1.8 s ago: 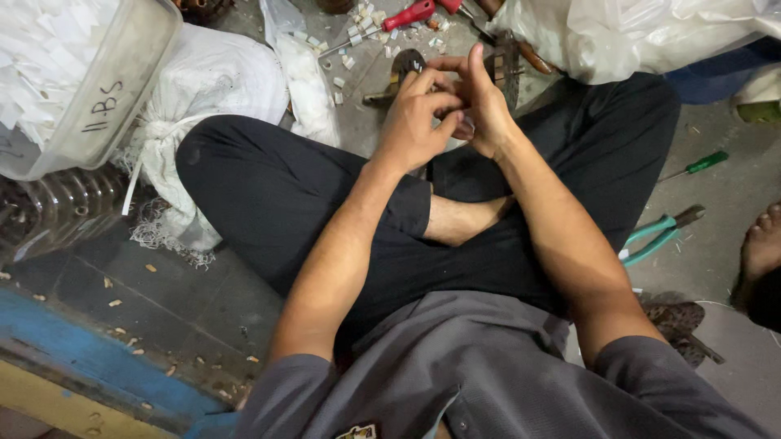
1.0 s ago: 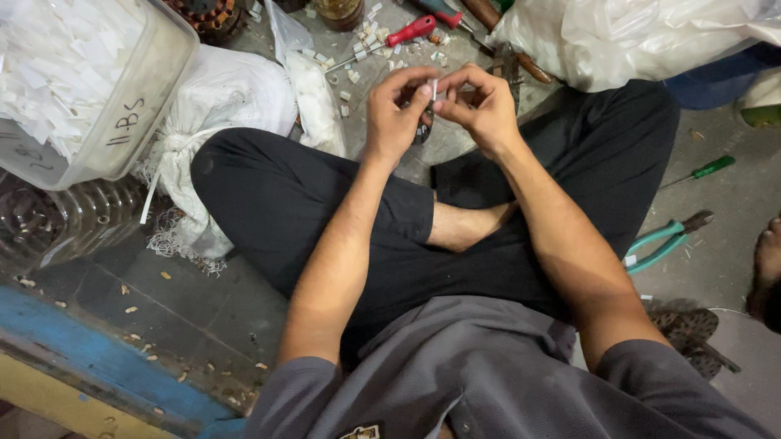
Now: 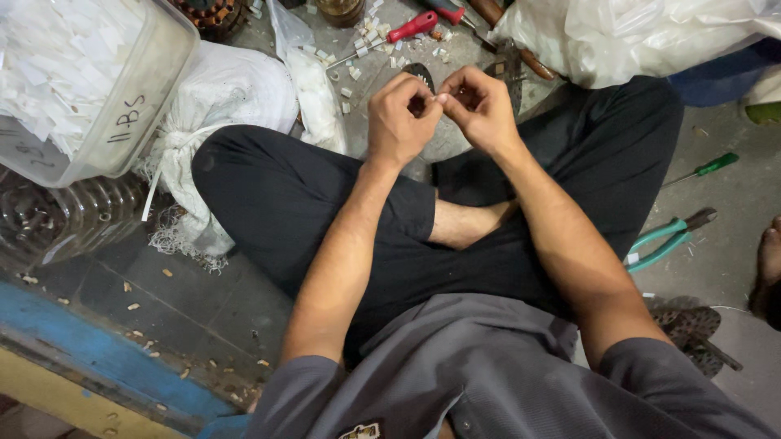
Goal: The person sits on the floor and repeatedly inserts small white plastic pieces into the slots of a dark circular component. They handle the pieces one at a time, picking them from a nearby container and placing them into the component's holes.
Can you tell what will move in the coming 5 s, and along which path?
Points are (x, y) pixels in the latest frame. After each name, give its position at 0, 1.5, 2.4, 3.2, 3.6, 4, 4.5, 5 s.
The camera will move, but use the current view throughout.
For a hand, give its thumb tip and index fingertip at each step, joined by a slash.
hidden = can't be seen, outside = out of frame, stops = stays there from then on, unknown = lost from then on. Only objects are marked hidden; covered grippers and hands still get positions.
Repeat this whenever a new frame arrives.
dark slotted stator with shaft: (419, 95) (426, 102) (420, 99) (413, 94) (413, 92) (400, 93) (412, 99) (412, 99)
small white plastic piece: hidden hidden hidden hidden hidden hidden (445, 103) (432, 81)
left hand: (440, 95)/(427, 98) (418, 93)/(416, 86) (415, 101)/(417, 88) (415, 93)/(419, 78) (420, 92)/(415, 80) (385, 93)/(397, 70) (440, 104)/(435, 94) (427, 77)/(429, 70)
right hand: (436, 97)/(444, 94) (439, 113)/(439, 89) (433, 104)/(437, 97) (435, 96)/(439, 91) (430, 96)/(435, 89) (464, 51)/(435, 78) (482, 52)/(435, 69) (431, 100)/(442, 91)

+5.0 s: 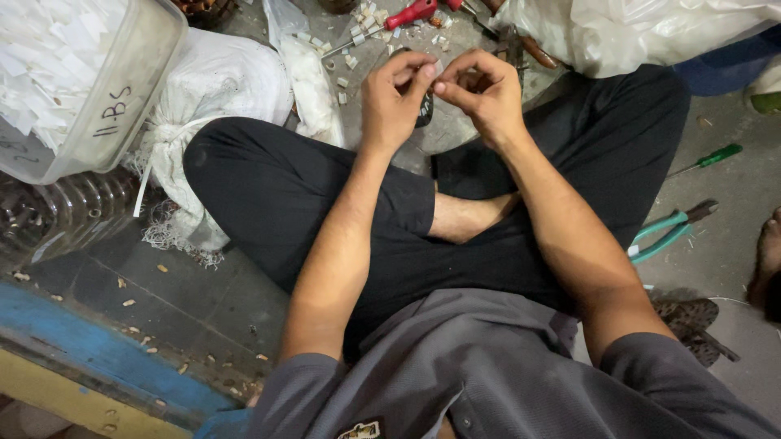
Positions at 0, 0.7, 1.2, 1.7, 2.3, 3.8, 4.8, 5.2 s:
dark slotted stator with shaft: (415, 90) (415, 90) (415, 90) (415, 90) (432, 98) (419, 99) stops
small white plastic piece: (437, 68) (443, 75) (446, 80) (441, 83) (427, 82) hidden hidden hidden
left hand: (432, 64)/(434, 56) (437, 76)/(433, 72) (441, 82)/(440, 79) (441, 85)/(438, 82) (415, 77)/(412, 83) (418, 97)/(420, 86) stops
right hand: (436, 88)/(447, 79) (450, 74)/(453, 71) (451, 79)/(455, 78) (445, 86)/(446, 77) (436, 92)/(437, 79) (438, 100)/(442, 94) (441, 104)/(442, 98) (438, 107)/(440, 104)

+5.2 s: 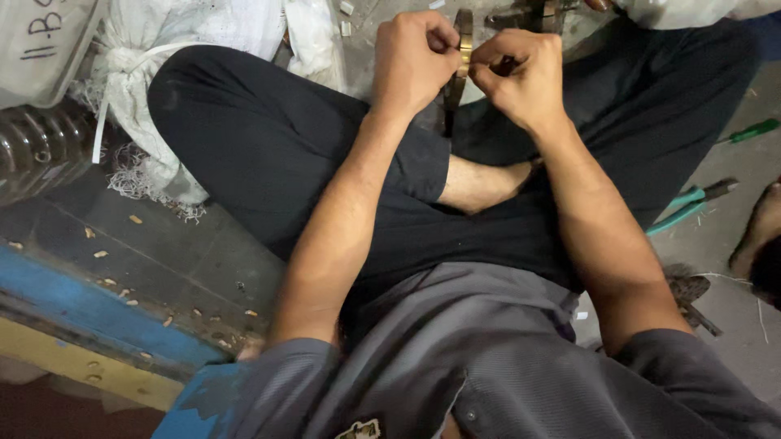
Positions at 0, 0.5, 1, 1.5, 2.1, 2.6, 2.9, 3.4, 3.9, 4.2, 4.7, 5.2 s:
dark slotted stator with shaft: (461, 59) (464, 57) (468, 58) (467, 63) (474, 60) (483, 55) (497, 49) (599, 132) outside (754, 225) (774, 151) (774, 151)
dark slotted stator with shaft: (548, 16) (548, 16) (548, 16) (548, 16) (548, 16) (548, 16) (548, 16) (548, 16) (548, 16) (555, 53) (536, 69) (552, 117)
bunch of small white plastic pieces: hidden hidden hidden hidden hidden hidden hidden hidden (762, 350) (712, 271) outside hidden
left hand: (454, 46)/(454, 37) (459, 54)/(458, 38) (459, 60)/(465, 43) (457, 60)/(463, 47) (465, 50)/(464, 41) (463, 55)/(467, 28) (448, 43)/(442, 26) (511, 78)/(516, 94) (622, 121)/(633, 45) (629, 110)/(610, 27) (548, 116)/(544, 15) (563, 126)/(560, 112)
right hand: (476, 64)/(479, 61) (475, 64)/(480, 58) (480, 66)/(481, 59) (481, 63)/(484, 59) (501, 72)/(494, 62) (527, 44)/(526, 37) (509, 65)/(527, 67) (653, 168)/(648, 139) outside (761, 254)/(748, 252) outside (612, 22)/(525, 40)

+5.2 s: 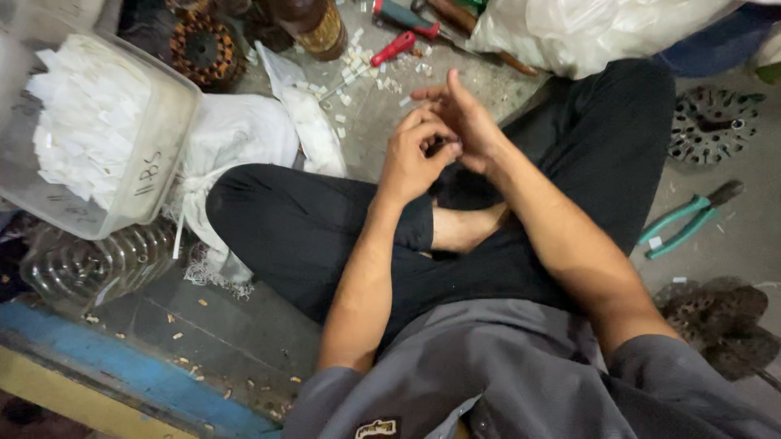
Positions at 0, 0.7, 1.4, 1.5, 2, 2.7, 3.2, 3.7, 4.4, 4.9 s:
dark slotted stator with shaft: (432, 144) (432, 144) (432, 144) (432, 144) (432, 144) (432, 144) (418, 128) (417, 125) (424, 125) (424, 125)
small white plastic piece: hidden (453, 115) (431, 101) (428, 98) (436, 101) (424, 114) (416, 121) (419, 121) hidden hidden
left hand: (456, 147)/(449, 138) (448, 118)/(445, 107) (427, 108)/(426, 101) (427, 105)/(422, 95) (432, 104)/(431, 99) (415, 129)/(411, 112) (412, 121)/(408, 114) (411, 120)/(404, 113) (449, 133)/(447, 111) (433, 111)/(420, 92)
right hand: (455, 70)/(412, 96) (476, 61)/(432, 92) (452, 85)/(451, 99) (448, 103)/(449, 94) (440, 104)/(445, 98) (428, 122)/(429, 107) (426, 127)/(422, 118) (432, 125)/(426, 104) (468, 76)/(448, 63) (443, 106)/(445, 100)

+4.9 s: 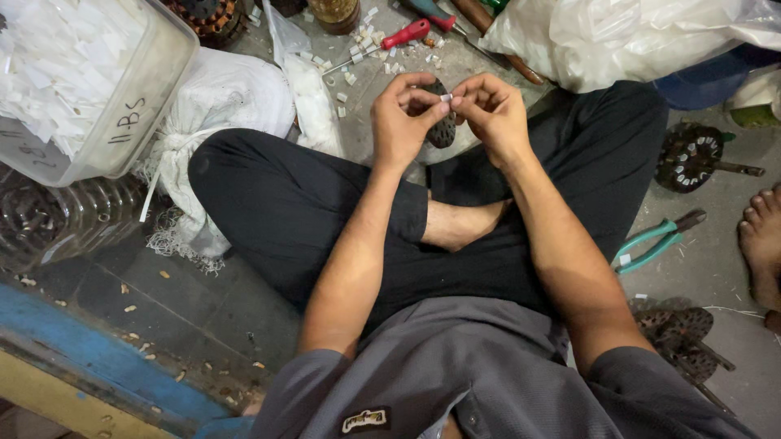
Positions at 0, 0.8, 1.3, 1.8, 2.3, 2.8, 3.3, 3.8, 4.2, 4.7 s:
dark slotted stator with shaft: (439, 116) (439, 116) (429, 110) (424, 109) (427, 113) (427, 112) (434, 112) stops
small white plastic piece: (447, 98) (442, 109) (433, 94) (428, 104) (424, 113) hidden hidden hidden hidden hidden
small white plastic piece: hidden hidden hidden hidden hidden hidden hidden (469, 117) (452, 92) (449, 88)
left hand: (444, 105)/(433, 84) (440, 108)/(436, 107) (419, 84)/(413, 90) (410, 107)/(412, 102) (414, 118)/(411, 105) (408, 116)/(412, 102) (456, 121)/(455, 106) (470, 127)/(477, 105) (452, 97)/(451, 88) (448, 92)/(444, 84)
right hand: (454, 101)/(456, 96) (447, 110)/(452, 109) (437, 101)/(441, 87) (428, 113)/(431, 105) (431, 115)/(431, 105) (434, 120)/(429, 110) (483, 67)/(457, 82) (503, 57)/(459, 72) (469, 81)/(460, 81) (458, 89)/(459, 86)

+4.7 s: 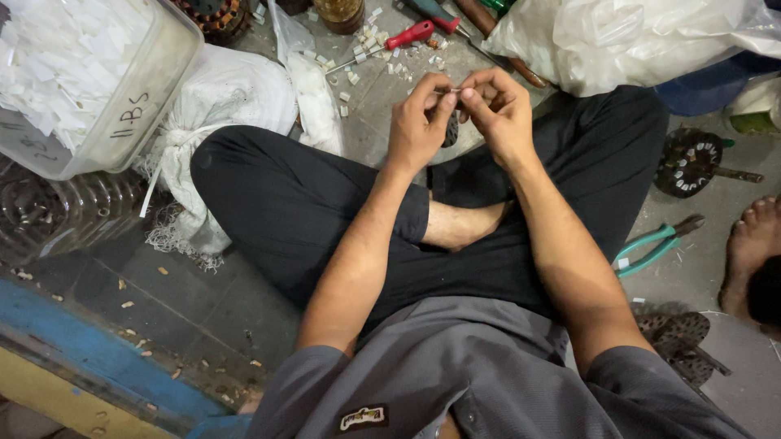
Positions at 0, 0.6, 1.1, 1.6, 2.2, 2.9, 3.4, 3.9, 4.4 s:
dark slotted stator with shaft: (442, 117) (442, 117) (442, 117) (434, 111) (433, 103) (435, 103) (435, 105) (437, 106) (446, 106)
small white plastic piece: (455, 90) (454, 95) (449, 109) (440, 93) (436, 96) (431, 101) hidden hidden hidden
left hand: (454, 94)/(450, 86) (452, 101)/(448, 95) (448, 109)/(445, 106) (426, 81)/(416, 91) (417, 100)/(421, 97) (419, 98)/(419, 95) (417, 104)/(420, 98) (419, 103)/(418, 90) (473, 126)/(468, 119)
right hand: (464, 92)/(465, 89) (462, 98)/(466, 96) (452, 110)/(459, 105) (445, 98)/(450, 85) (439, 102)/(439, 92) (438, 102)/(438, 94) (438, 109)/(436, 99) (443, 109)/(438, 101) (501, 52)/(445, 69)

